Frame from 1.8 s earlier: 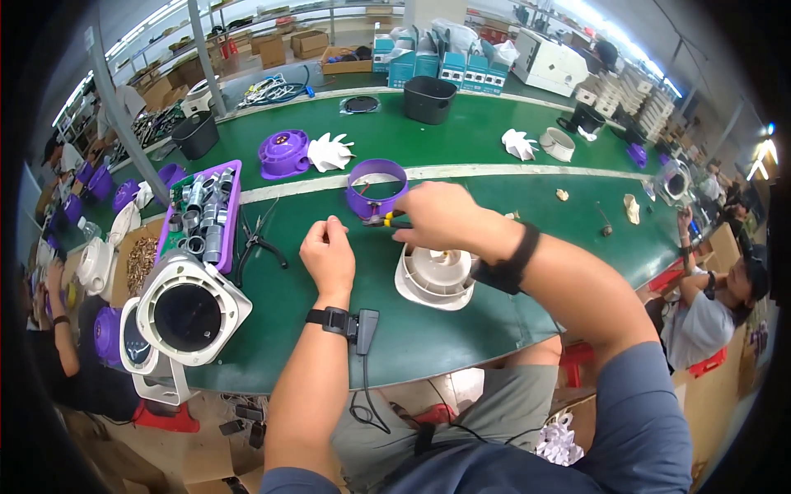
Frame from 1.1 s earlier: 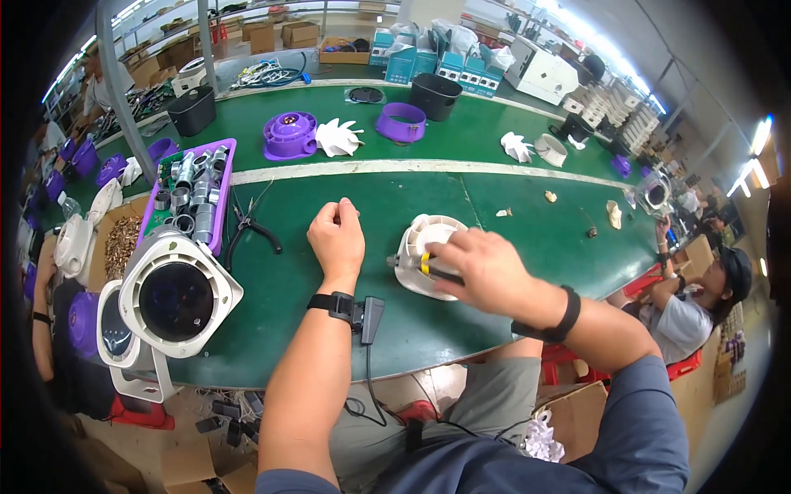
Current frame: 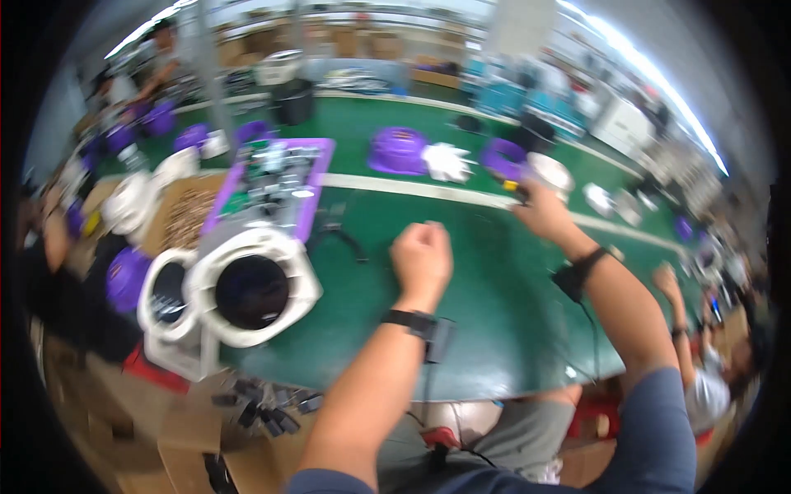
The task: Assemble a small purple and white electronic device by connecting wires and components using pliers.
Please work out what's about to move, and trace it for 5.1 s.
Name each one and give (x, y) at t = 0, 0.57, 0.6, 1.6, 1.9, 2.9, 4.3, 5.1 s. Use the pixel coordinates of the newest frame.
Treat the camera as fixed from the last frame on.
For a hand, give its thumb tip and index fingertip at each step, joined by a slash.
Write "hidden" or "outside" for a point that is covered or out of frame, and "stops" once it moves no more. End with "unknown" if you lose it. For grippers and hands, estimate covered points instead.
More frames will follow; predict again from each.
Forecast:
yellow and black pliers: (513, 186) (469, 156) (468, 157) (470, 164) (476, 163) (691, 337) (567, 224) (552, 232)
white round housing: (548, 177) (573, 184) stops
white fan blade: (447, 162) (446, 162) (445, 163) (461, 163) (466, 166) (675, 380) hidden hidden
left hand: (433, 221)/(434, 238) (446, 223)/(445, 239) (446, 223)/(445, 238) (448, 221)/(446, 239) (448, 221)/(447, 237) (409, 207)/(410, 219) (445, 228)/(442, 246) (445, 229)/(442, 247)
right hand: (512, 212)/(520, 193) (463, 179)/(473, 159) (465, 178)/(475, 158) (487, 174)/(479, 160) (497, 169)/(488, 157) (684, 364)/(688, 343) (569, 229)/(552, 223) (551, 242)/(544, 230)

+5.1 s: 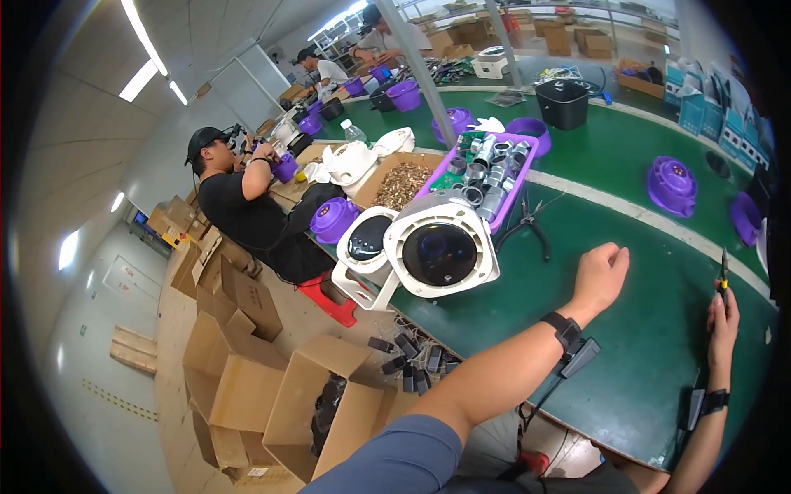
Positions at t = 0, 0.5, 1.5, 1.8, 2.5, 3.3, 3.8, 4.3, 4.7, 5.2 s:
left hand: (624, 248)/(618, 266) (623, 248)/(617, 266) (623, 249)/(615, 267) (623, 250)/(615, 268) (624, 251)/(616, 267) (623, 251)/(616, 266) (624, 250)/(616, 268) (622, 244)/(621, 246) stops

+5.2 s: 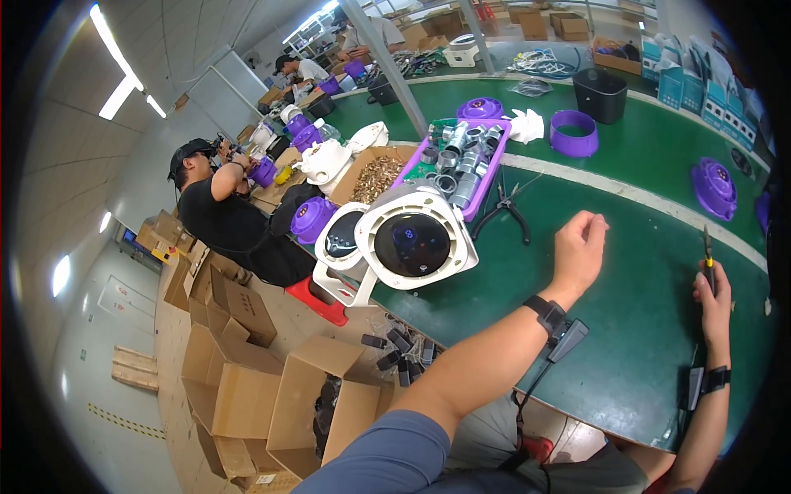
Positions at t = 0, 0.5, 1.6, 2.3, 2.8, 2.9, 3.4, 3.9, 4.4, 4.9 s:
yellow and black pliers: (708, 263) (710, 262) (722, 260) (726, 261) (716, 253) (716, 252) (710, 251) (704, 246) (702, 243) (721, 239)
left hand: (600, 216)/(603, 229) (607, 232)/(612, 239) unknown
right hand: (700, 275)/(700, 264) (702, 274)/(700, 263) (711, 270)/(709, 258) (712, 271)/(712, 257) (705, 262)/(703, 254) (707, 262)/(705, 255) (704, 262)/(702, 259) (699, 261)/(700, 253) (695, 259)/(695, 254) (710, 251)/(705, 249)

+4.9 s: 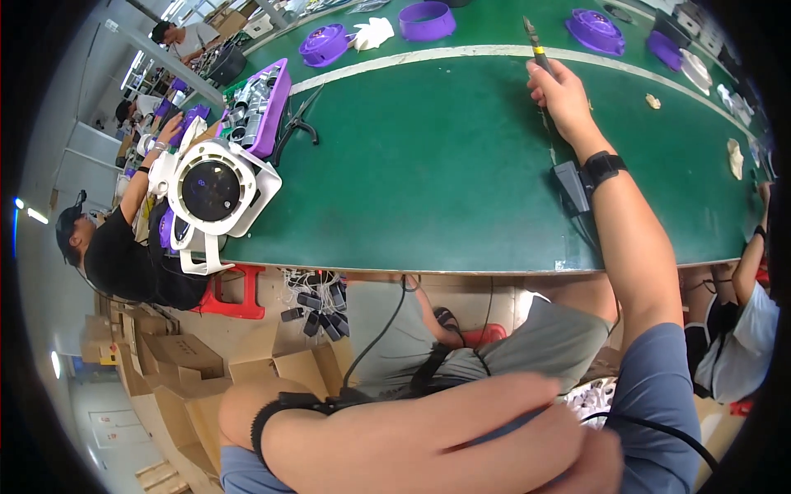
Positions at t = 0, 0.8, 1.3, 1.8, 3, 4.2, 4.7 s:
yellow and black pliers: (539, 51) (544, 53) (544, 53) (529, 55) (541, 159) (534, 56) (518, 59)
white fan blade: (372, 33) (372, 33) (378, 34) (384, 35) (627, 150) hidden hidden
purple round motor housing: (325, 44) (325, 44) (325, 44) (325, 44) (325, 44) (366, 44) (374, 43)
small motor with wires: (318, 33) (318, 33) (318, 33) (318, 33) (318, 33) (356, 32) (362, 30)
left hand: (546, 476)/(570, 462) outside (485, 42)/(482, 33) (387, 25)/(373, 23) (709, 168)/(697, 181) (395, 26)/(351, 8) (404, 37)/(373, 0)
right hand: (527, 65)/(525, 69) (529, 67)/(528, 71) (536, 67)/(538, 68) (523, 69)/(528, 64) (553, 59)/(545, 52) (532, 68)/(537, 68) (519, 73)/(524, 70)

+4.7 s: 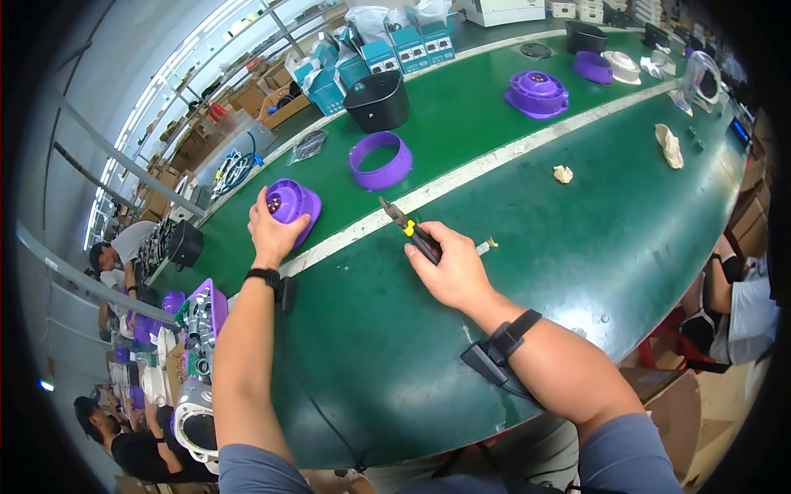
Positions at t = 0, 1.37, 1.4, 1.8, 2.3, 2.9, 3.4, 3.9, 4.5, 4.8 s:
yellow and black pliers: (409, 228) (412, 365) (415, 368) (477, 405) (476, 421) (479, 408) (468, 409) (463, 422) (477, 449) (553, 376)
purple round motor housing: (292, 210) (365, 340) (363, 341) (368, 371) (396, 362) (398, 368) (396, 378) (399, 382) (317, 357) (343, 356)
small motor with wires: (276, 204) (366, 335) (365, 338) (383, 373) (421, 371) (423, 379) (421, 388) (424, 396) (446, 415) (513, 348)
left hand: (307, 221)/(266, 189) (335, 392)/(328, 355) (340, 394)/(330, 355) (378, 409)/(370, 372) (409, 382)/(394, 347) (409, 385)/(394, 348) (408, 398)/(393, 360) (397, 404)/(369, 373) (305, 374)/(268, 351) (303, 357)/(282, 333)
right hand: (413, 249)/(420, 234) (403, 389)/(415, 363) (408, 393)/(421, 365) (472, 433)/(484, 400) (483, 442)/(496, 412) (487, 431)/(503, 398) (476, 433)/(495, 416) (466, 442)/(482, 439) (483, 458)/(473, 462) (555, 402)/(569, 371)

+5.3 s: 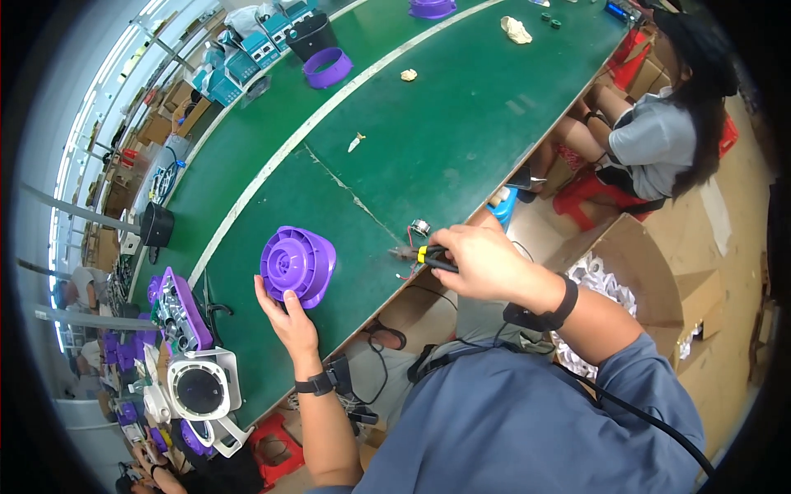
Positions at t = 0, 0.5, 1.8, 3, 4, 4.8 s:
yellow and black pliers: (423, 254) (467, 153) (446, 132) (458, 111) (460, 115) (476, 104)
purple round motor housing: (297, 267) (298, 264) (286, 126) (291, 77) stops
small motor with wires: (420, 227) (447, 114) (478, 61) hidden hidden hidden
left hand: (286, 291)/(255, 276) (300, 292)/(263, 275) (295, 140)/(249, 129) (292, 312)/(294, 305) (300, 313)/(300, 306) (319, 302)/(315, 297)
right hand: (443, 269)/(439, 244) (477, 179)/(484, 158) (458, 147)/(457, 124) (461, 128)/(466, 112) (463, 134)/(466, 116) (482, 119)/(483, 102)

